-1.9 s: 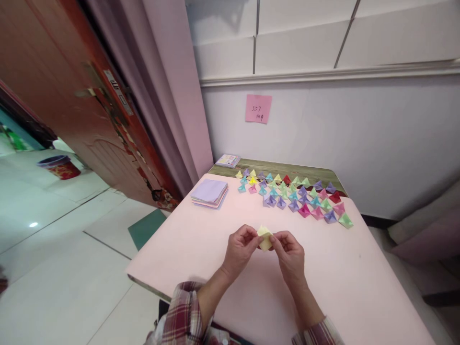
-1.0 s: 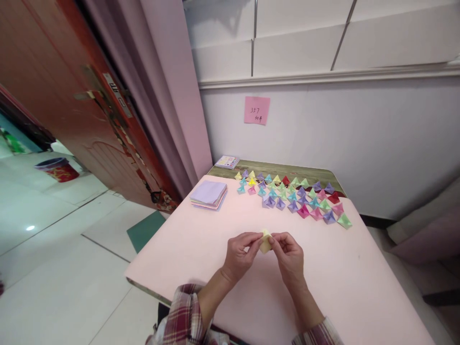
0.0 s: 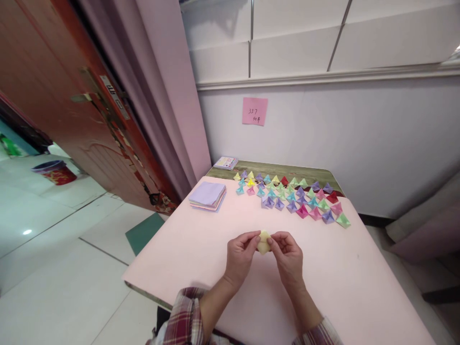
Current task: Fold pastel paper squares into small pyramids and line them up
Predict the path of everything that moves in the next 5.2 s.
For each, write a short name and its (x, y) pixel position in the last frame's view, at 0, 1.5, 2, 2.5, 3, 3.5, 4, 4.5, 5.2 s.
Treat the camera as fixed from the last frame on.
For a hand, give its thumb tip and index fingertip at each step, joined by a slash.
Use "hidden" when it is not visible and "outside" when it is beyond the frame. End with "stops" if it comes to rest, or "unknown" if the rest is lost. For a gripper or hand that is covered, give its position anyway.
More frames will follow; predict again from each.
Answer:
left hand: (260, 238)/(261, 234) (256, 234)/(255, 237) (259, 237)/(256, 242) (260, 243)/(257, 237) (262, 245)/(258, 250) (260, 245)/(258, 251) (263, 245)/(258, 254) (263, 246)/(257, 243) (262, 241)/(257, 235)
right hand: (270, 240)/(273, 239) (262, 244)/(262, 243) (266, 242)/(260, 242) (262, 244)/(263, 249) (260, 245)/(260, 248) (264, 241)/(263, 244) (265, 241)/(266, 243) (270, 237)/(270, 237) (269, 238)/(267, 238)

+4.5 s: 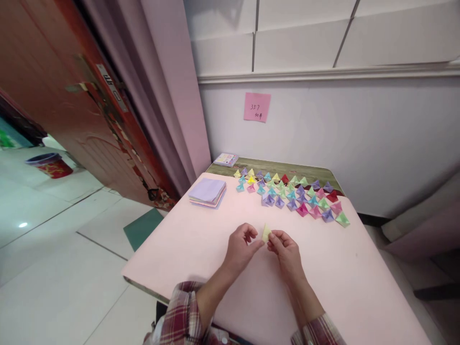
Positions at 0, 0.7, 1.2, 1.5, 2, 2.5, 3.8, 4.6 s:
pale yellow folded paper pyramid: (266, 234) (264, 234) (263, 234) (260, 240) (261, 245) (258, 242) (256, 246) (260, 240)
left hand: (265, 243)/(258, 240) (264, 239)/(258, 233) (266, 239)/(261, 240) (260, 234)/(259, 243) (262, 242)/(261, 248) (263, 249)/(256, 239) (259, 236)/(254, 232) (264, 246)/(262, 239)
right hand: (271, 235)/(271, 235) (270, 236)/(268, 235) (269, 236)/(268, 236) (267, 238)/(265, 240) (265, 242)/(261, 241) (264, 242)/(265, 241) (260, 249)/(260, 242) (267, 242)/(266, 240)

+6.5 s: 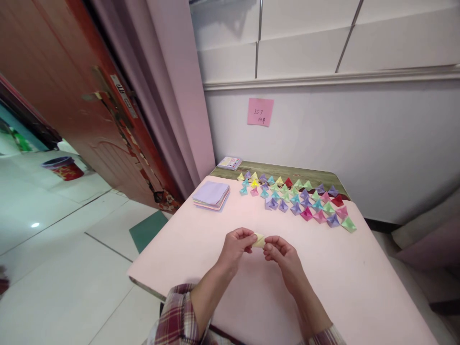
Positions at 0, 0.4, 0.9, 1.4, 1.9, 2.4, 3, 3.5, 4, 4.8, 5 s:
pale yellow folded paper pyramid: (259, 241) (264, 247) (267, 249) (265, 244) stops
left hand: (259, 237)/(255, 239) (263, 246)/(261, 245) (267, 245)/(262, 246) (267, 245)/(260, 244) (268, 246)/(262, 251) (262, 255)/(259, 235) (265, 240)/(267, 239) (256, 237)/(258, 239) (256, 241)/(264, 242) (260, 244)/(260, 244) (261, 241)/(260, 244)
right hand: (267, 245)/(266, 242) (267, 247)/(264, 251) (268, 248)/(268, 247) (271, 243)/(264, 243) (270, 242)/(269, 247) (274, 242)/(272, 237) (272, 241)/(270, 238) (275, 241)/(274, 244) (275, 245)/(273, 243) (268, 241)/(268, 243) (270, 242)/(268, 242)

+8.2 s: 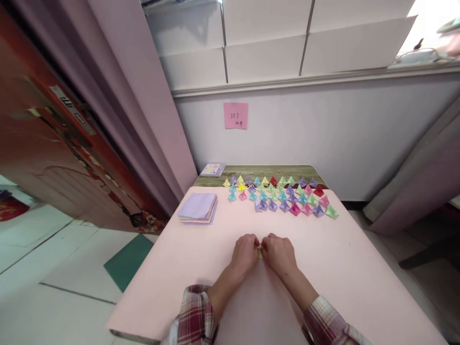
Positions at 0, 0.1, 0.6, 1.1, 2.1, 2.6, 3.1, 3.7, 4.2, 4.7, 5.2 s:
pale yellow folded paper pyramid: (259, 251) (259, 251) (262, 250) (265, 250) (244, 204) hidden hidden hidden (240, 207) stops
left hand: (254, 248)/(259, 247) (254, 248)/(260, 248) (256, 248)/(259, 247) (261, 249)/(262, 250) (241, 203)/(241, 204) (251, 206)/(251, 202) (248, 205)/(251, 203) (247, 203)/(249, 203) (231, 204)/(233, 204) (205, 226)/(200, 210) (205, 223)/(201, 218)
right hand: (266, 246)/(265, 251) (266, 246)/(264, 250) (265, 247)/(263, 251) (296, 244)/(294, 242) (294, 244)/(291, 246) (293, 244)/(290, 246) (292, 244)/(290, 246) (293, 243)/(291, 246) (293, 243)/(291, 246) (293, 247)/(293, 248) (293, 249)/(293, 249)

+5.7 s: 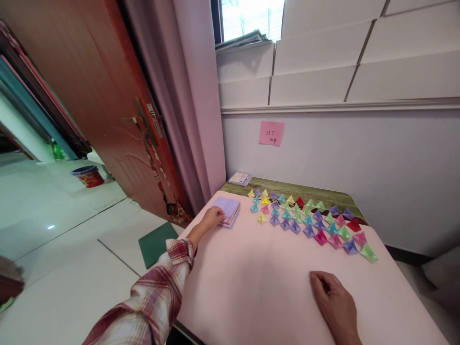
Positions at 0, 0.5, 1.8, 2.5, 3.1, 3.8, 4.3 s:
lavender paper square: (226, 208) (280, 249) (288, 265) (294, 251) (281, 252) (279, 251) (286, 258)
left hand: (224, 217)/(224, 217) (265, 263)/(270, 267) (283, 279)/(287, 281) (281, 262)/(280, 261) (281, 252)/(282, 250) (288, 264)/(286, 261) (287, 262)/(284, 260)
right hand: (313, 275)/(313, 277) (316, 280)/(317, 266) (294, 267)/(303, 257) (302, 255)/(301, 255) (295, 269)/(290, 258) (293, 263)/(295, 254) (289, 264)/(291, 270)

